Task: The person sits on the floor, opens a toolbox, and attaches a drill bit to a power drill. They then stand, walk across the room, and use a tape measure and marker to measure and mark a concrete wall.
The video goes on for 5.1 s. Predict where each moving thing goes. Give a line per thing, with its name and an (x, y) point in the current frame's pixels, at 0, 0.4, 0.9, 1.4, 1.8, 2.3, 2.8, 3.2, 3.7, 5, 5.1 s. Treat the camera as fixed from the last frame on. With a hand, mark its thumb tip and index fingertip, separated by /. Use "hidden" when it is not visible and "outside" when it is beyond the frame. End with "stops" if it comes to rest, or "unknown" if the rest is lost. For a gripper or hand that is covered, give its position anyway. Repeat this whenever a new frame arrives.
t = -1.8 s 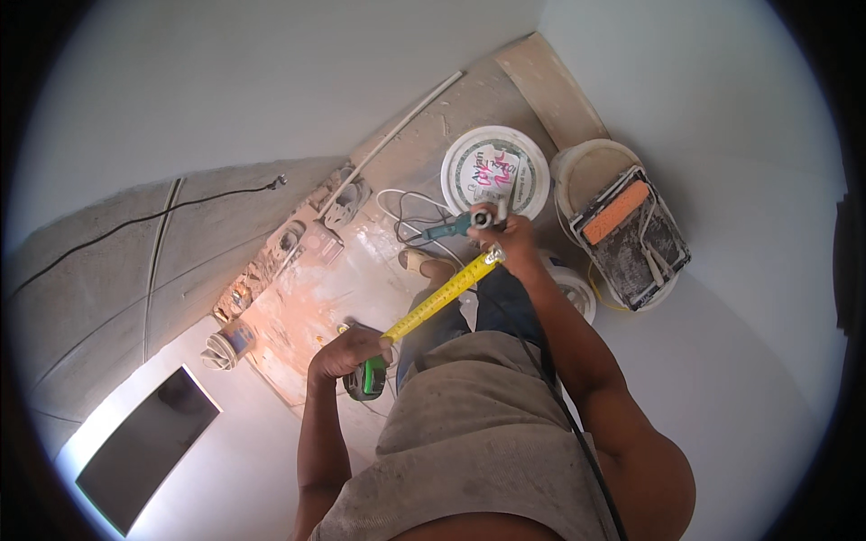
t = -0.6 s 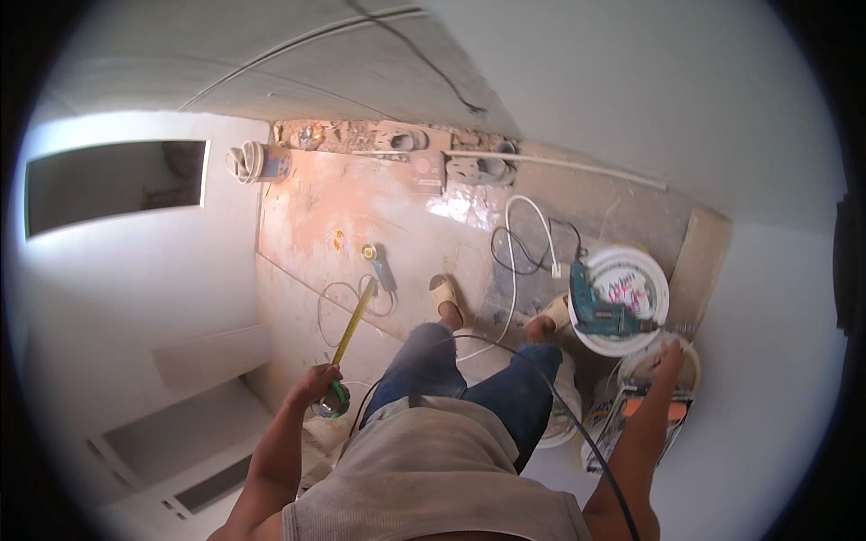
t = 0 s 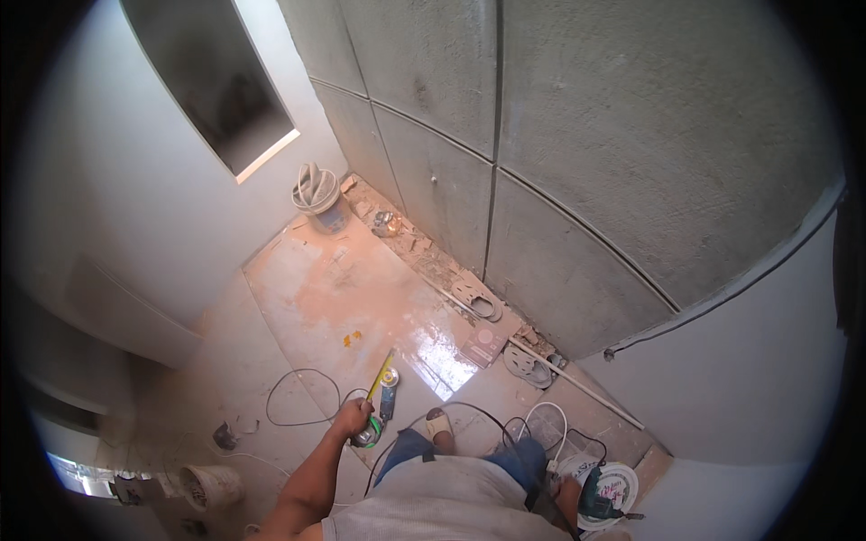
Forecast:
green and grey tape measure: (367, 430) (369, 358) (364, 245) (370, 17) outside outside stops
black marker with white cap: hidden (559, 322) (499, 241) (548, 104) (475, 36) outside outside hidden hidden hidden hidden
left hand: (368, 401)/(369, 410) (366, 325)/(369, 334) (366, 217)/(369, 230) outside/(376, 5) outside outside stops
right hand: (560, 474)/(558, 480) (550, 323)/(550, 334) (492, 239)/(493, 246) (539, 94)/(536, 106) (466, 33)/(473, 40) outside/(500, 3) outside unknown

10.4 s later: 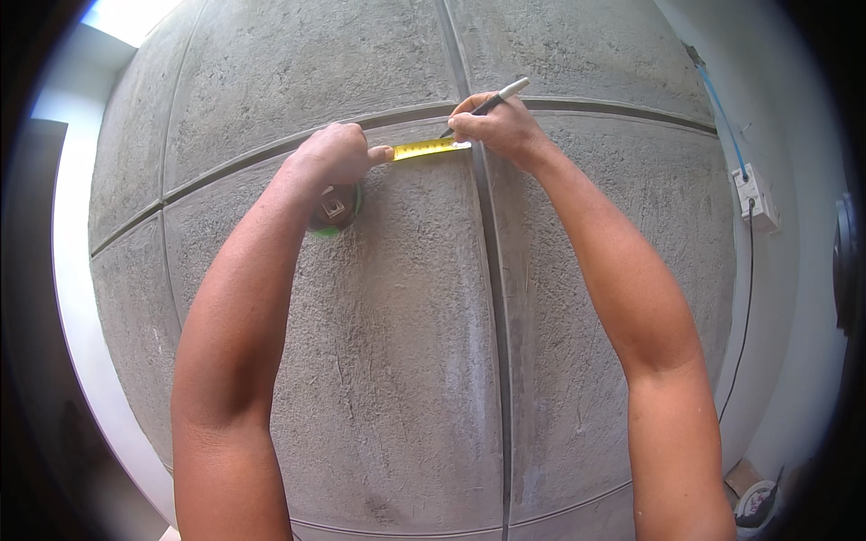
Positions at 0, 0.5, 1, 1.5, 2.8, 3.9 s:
green and grey tape measure: (336, 207) (336, 210) (337, 215) (475, 280) (498, 258) (499, 263)
black marker with white cap: (484, 108) (484, 107) (502, 103) (553, 82) (483, 113) (484, 115)
left hand: (393, 154)/(355, 175) (393, 156)/(354, 178) (394, 156)/(356, 180) (452, 189)/(469, 231) (462, 185)/(479, 208) (462, 186)/(486, 219)
right hand: (452, 124)/(454, 122) (450, 124)/(456, 123) (466, 108)/(465, 112) (512, 81)/(508, 85) (455, 129)/(454, 125) (457, 129)/(459, 127)

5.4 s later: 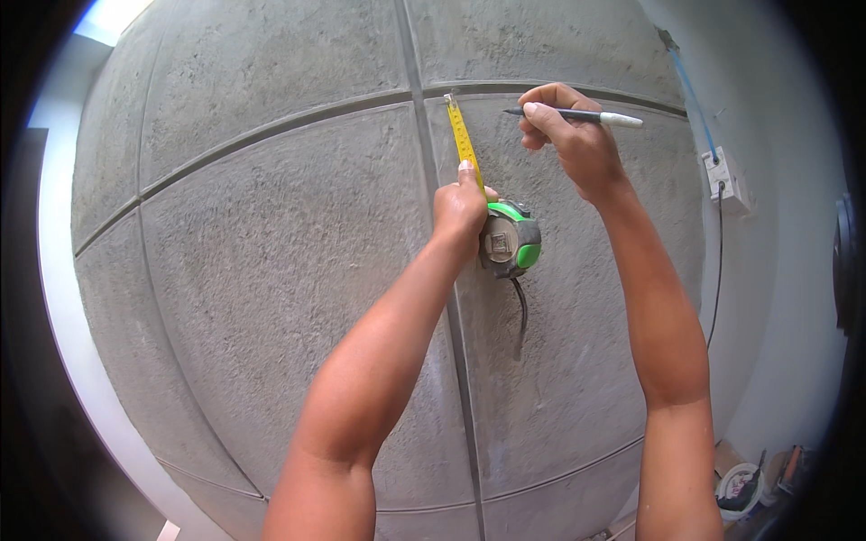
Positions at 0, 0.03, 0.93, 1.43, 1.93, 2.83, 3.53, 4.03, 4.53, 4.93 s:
green and grey tape measure: (509, 239) (507, 240) (507, 238) (508, 239) (510, 238) (477, 247) (525, 374) (559, 411) (595, 201) (561, 120)
black marker with white cap: (572, 115) (569, 116) (504, 99) (498, 101) (495, 100) (565, 98) (512, 250) (544, 320) (400, 251) (326, 144)
left hand: (467, 160)/(493, 196) (467, 160)/(492, 195) (472, 160)/(489, 190) (470, 158)/(491, 191) (471, 160)/(492, 189) (474, 147)/(485, 187) (531, 275)/(548, 290) (575, 328)/(556, 341) (417, 263)/(439, 228) (353, 157)/(352, 130)
right hand: (529, 107)/(522, 107) (526, 108)/(519, 108) (471, 105)/(468, 104) (469, 112)/(469, 110) (469, 111)/(469, 109) (528, 91)/(524, 92) (513, 294)/(518, 307) (573, 358)/(530, 367) (583, 178)/(595, 194) (543, 108)/(554, 109)

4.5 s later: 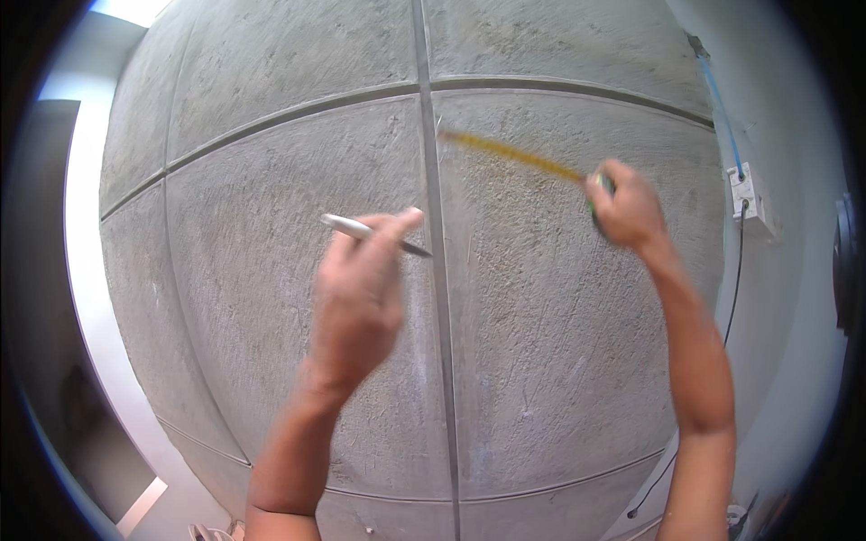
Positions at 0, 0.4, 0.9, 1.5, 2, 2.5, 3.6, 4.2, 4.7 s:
green and grey tape measure: (602, 206) (574, 120) stops
black marker with white cap: (376, 235) (314, 131) (362, 80) (456, 183) (461, 171) (465, 170) (468, 165) stops
left hand: (392, 248)/(417, 216) (338, 144)/(339, 119) (387, 87)/(375, 68) (459, 180)/(469, 166) (461, 167)/(472, 143) (463, 162)/(472, 141) (465, 160)/(468, 133) stops
right hand: (590, 181)/(603, 198) (555, 107)/(569, 108) (560, 112)/(574, 111) stops

